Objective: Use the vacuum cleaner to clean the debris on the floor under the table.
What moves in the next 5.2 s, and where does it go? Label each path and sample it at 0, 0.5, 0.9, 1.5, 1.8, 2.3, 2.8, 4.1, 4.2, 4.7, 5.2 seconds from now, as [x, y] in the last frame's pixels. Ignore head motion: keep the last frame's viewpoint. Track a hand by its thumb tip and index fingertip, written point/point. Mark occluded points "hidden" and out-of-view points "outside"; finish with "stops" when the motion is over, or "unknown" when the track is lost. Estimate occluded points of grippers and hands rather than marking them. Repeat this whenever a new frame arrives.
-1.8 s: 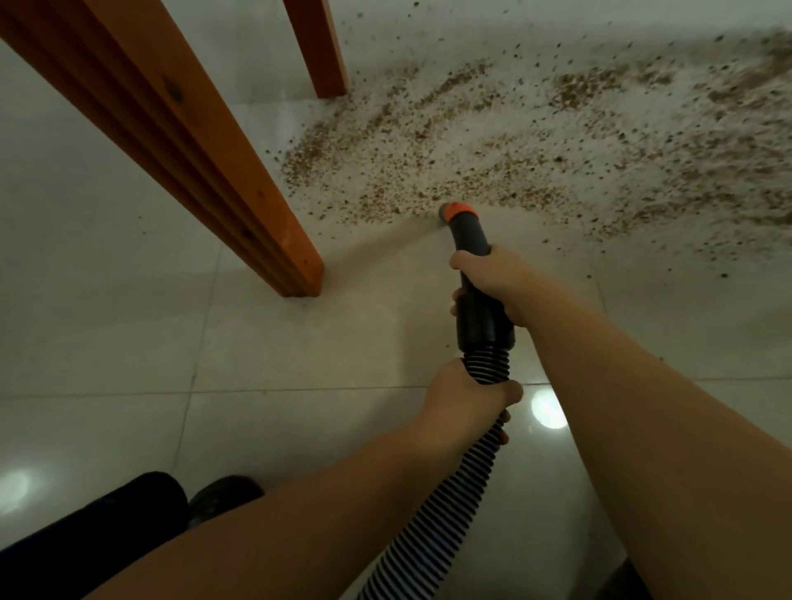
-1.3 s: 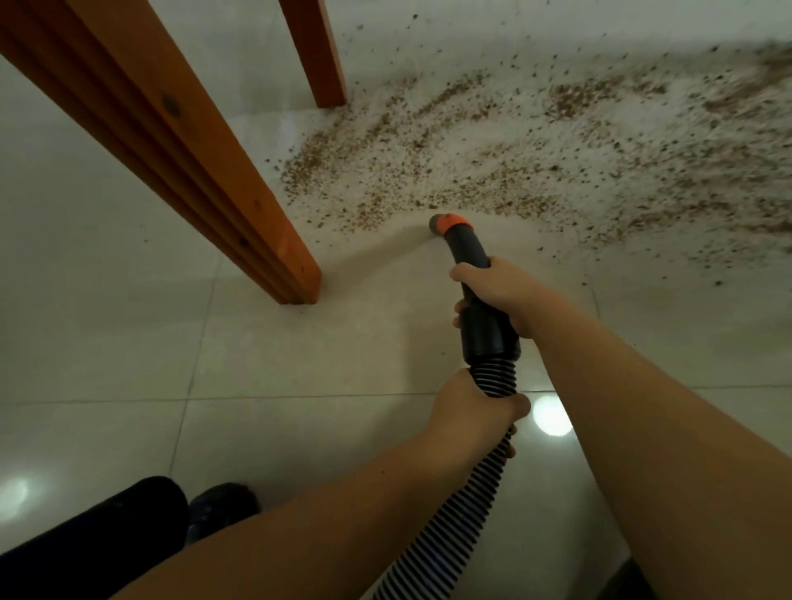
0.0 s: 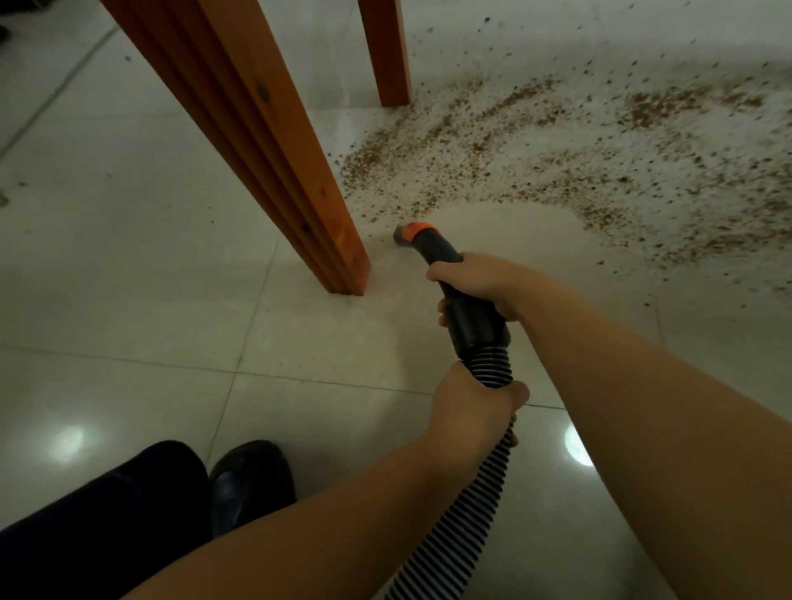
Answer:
black vacuum hose with orange-tipped nozzle: [478, 329] [433, 294] [470, 307] [489, 295] [424, 300] [479, 272] [416, 258] [429, 187] [420, 186] [386, 187] [424, 192]
left hand: [522, 387]/[508, 379] [475, 340]/[460, 344] [506, 351]/[494, 340] [525, 339]/[514, 332] [462, 342]/[456, 344] [512, 315]/[504, 313] [443, 298]/[444, 301] [454, 218]/[456, 227] [446, 213]/[445, 215] [410, 212]/[411, 210] [447, 225]/[442, 230]
right hand: [426, 275]/[437, 275] [379, 253]/[393, 258] [414, 257]/[420, 256] [438, 244]/[446, 243] [376, 249]/[388, 249] [434, 219]/[448, 223] [367, 216]/[379, 216] [385, 151]/[402, 157] [376, 154]/[392, 161] [339, 156]/[357, 164] [388, 151]/[402, 155]

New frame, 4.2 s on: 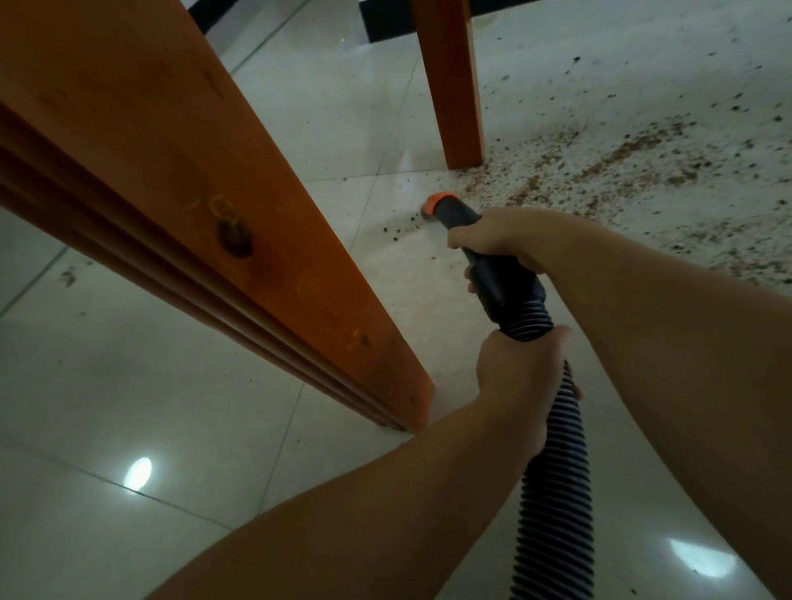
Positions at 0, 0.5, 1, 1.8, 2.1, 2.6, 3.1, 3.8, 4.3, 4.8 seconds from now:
black vacuum hose with orange-tipped nozzle: [509, 291] [458, 290] [513, 294] [583, 434] [588, 513] [738, 579] [748, 517] [737, 461] [755, 506] outside
left hand: [555, 341]/[557, 348] [496, 334]/[499, 335] [552, 351]/[544, 357] [662, 557]/[648, 546] outside outside outside outside unknown
right hand: [444, 243]/[465, 248] [394, 246]/[418, 250] [459, 235]/[478, 237] [507, 337]/[524, 332] [498, 400]/[515, 388] [660, 418]/[673, 408] [668, 372]/[680, 385] [658, 329]/[676, 343] [654, 383]/[665, 380] [791, 570]/outside

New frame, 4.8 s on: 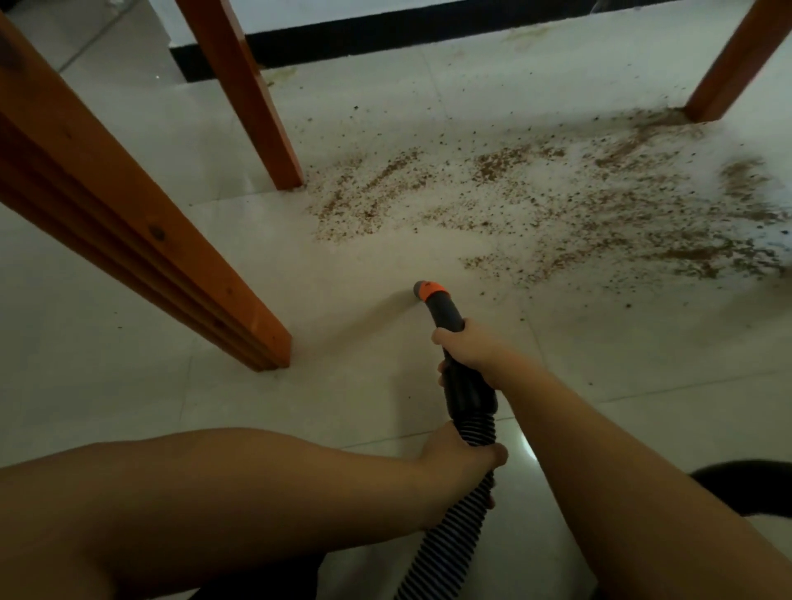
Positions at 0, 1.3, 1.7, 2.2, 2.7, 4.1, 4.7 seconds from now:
black vacuum hose with orange-tipped nozzle: [469, 396] [578, 434] [544, 394] [585, 386] [656, 389] [612, 368] [596, 336]
left hand: [502, 454]/[487, 445] [590, 509]/[576, 497] [568, 454]/[555, 451] [619, 453]/[608, 449] [683, 455]/[668, 447] [631, 423]/[617, 416] [620, 388]/[609, 385]
right hand: [431, 338]/[441, 336] [572, 363]/[586, 372] [524, 328]/[532, 337] [554, 320]/[558, 334] [627, 327]/[630, 340] [587, 307]/[596, 316] [569, 280]/[578, 290]

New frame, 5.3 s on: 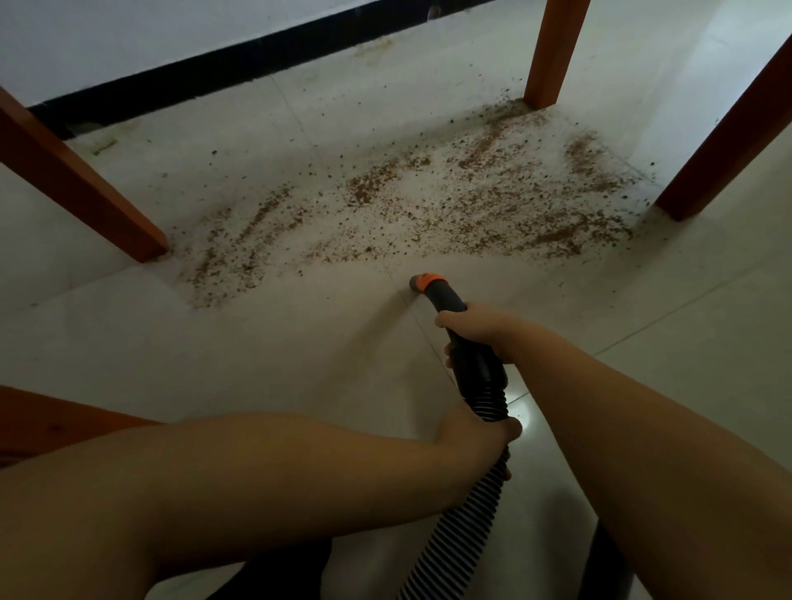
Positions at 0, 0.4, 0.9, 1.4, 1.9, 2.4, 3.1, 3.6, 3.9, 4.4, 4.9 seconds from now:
black vacuum hose with orange-tipped nozzle: [479, 371] [420, 356] [425, 338] [387, 327] [358, 306] [358, 275] [332, 244] [314, 236] [303, 221] [265, 238] [226, 248]
left hand: [515, 430]/[502, 428] [457, 404]/[447, 407] [459, 376]/[453, 376] [418, 353]/[414, 355] [389, 332]/[383, 332] [386, 299]/[380, 300] [358, 262]/[353, 262] [339, 249]/[338, 253] [326, 236]/[322, 239] [296, 250]/[295, 256] [256, 258]/[254, 264]
right hand: [436, 325]/[447, 324] [376, 314]/[388, 316] [376, 295]/[391, 295] [340, 288]/[353, 287] [314, 273]/[330, 276] [321, 248]/[335, 249] [293, 225]/[311, 227] [277, 215]/[293, 219] [269, 202]/[286, 204] [218, 225]/[236, 226] [181, 234]/[202, 236]

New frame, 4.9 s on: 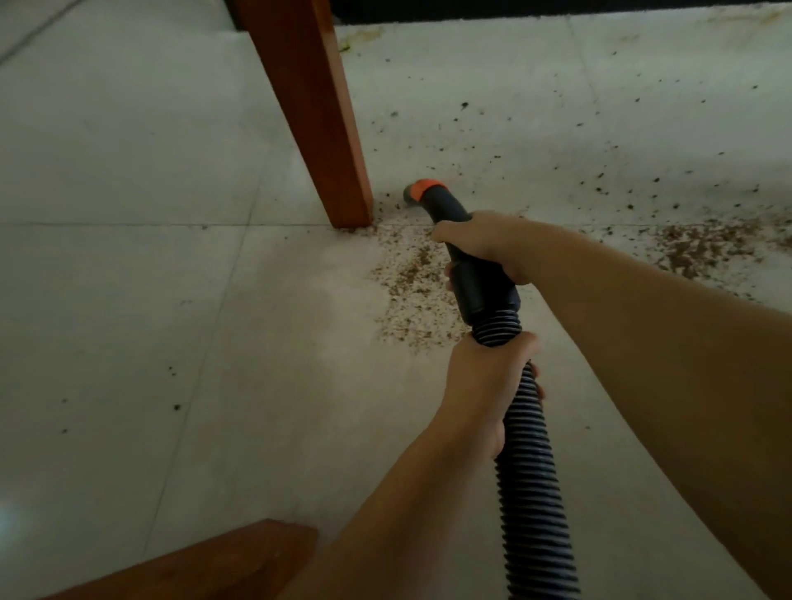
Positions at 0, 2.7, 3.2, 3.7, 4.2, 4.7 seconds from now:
black vacuum hose with orange-tipped nozzle: [486, 293] [404, 417] [552, 507] [619, 582] outside [568, 505]
right hand: [425, 236]/[445, 245] [288, 416]/[303, 392] [451, 429]/[456, 413] [532, 462]/[536, 440] [573, 467]/[578, 448] [492, 401]/[505, 410]

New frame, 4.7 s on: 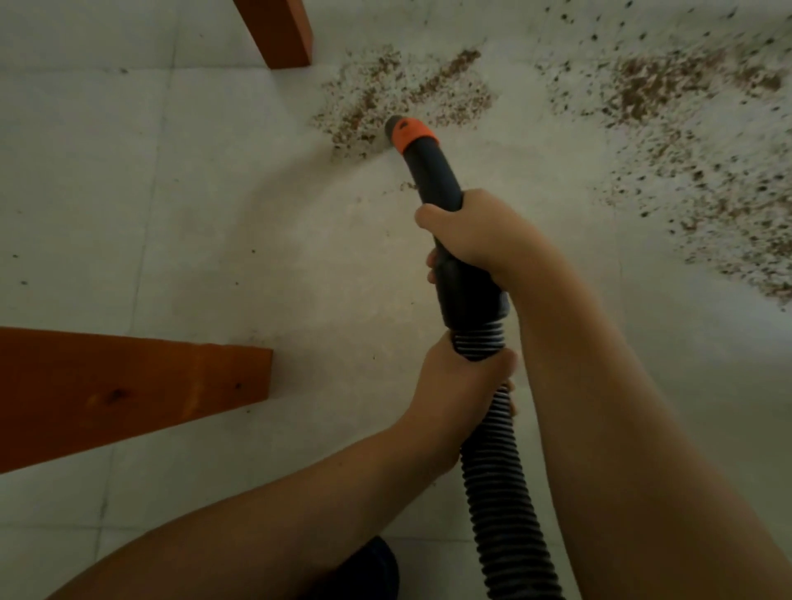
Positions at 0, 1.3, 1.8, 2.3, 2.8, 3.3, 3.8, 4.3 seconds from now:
black vacuum hose with orange-tipped nozzle: [471, 297] [441, 244] [498, 242] [473, 215] [472, 211] [473, 169] [448, 157] [460, 295]
left hand: [511, 358]/[508, 357] [490, 302]/[485, 304] [533, 313]/[530, 312] [511, 281]/[507, 283] [508, 275]/[506, 275] [512, 231]/[510, 229] [489, 211]/[488, 212] [505, 354]/[503, 356]
right hand: [413, 216]/[428, 228] [371, 176]/[397, 184] [442, 169]/[461, 180] [418, 146]/[439, 157] [417, 143]/[438, 152] [418, 106]/[440, 116] [382, 103]/[408, 108] [379, 229]/[399, 227]

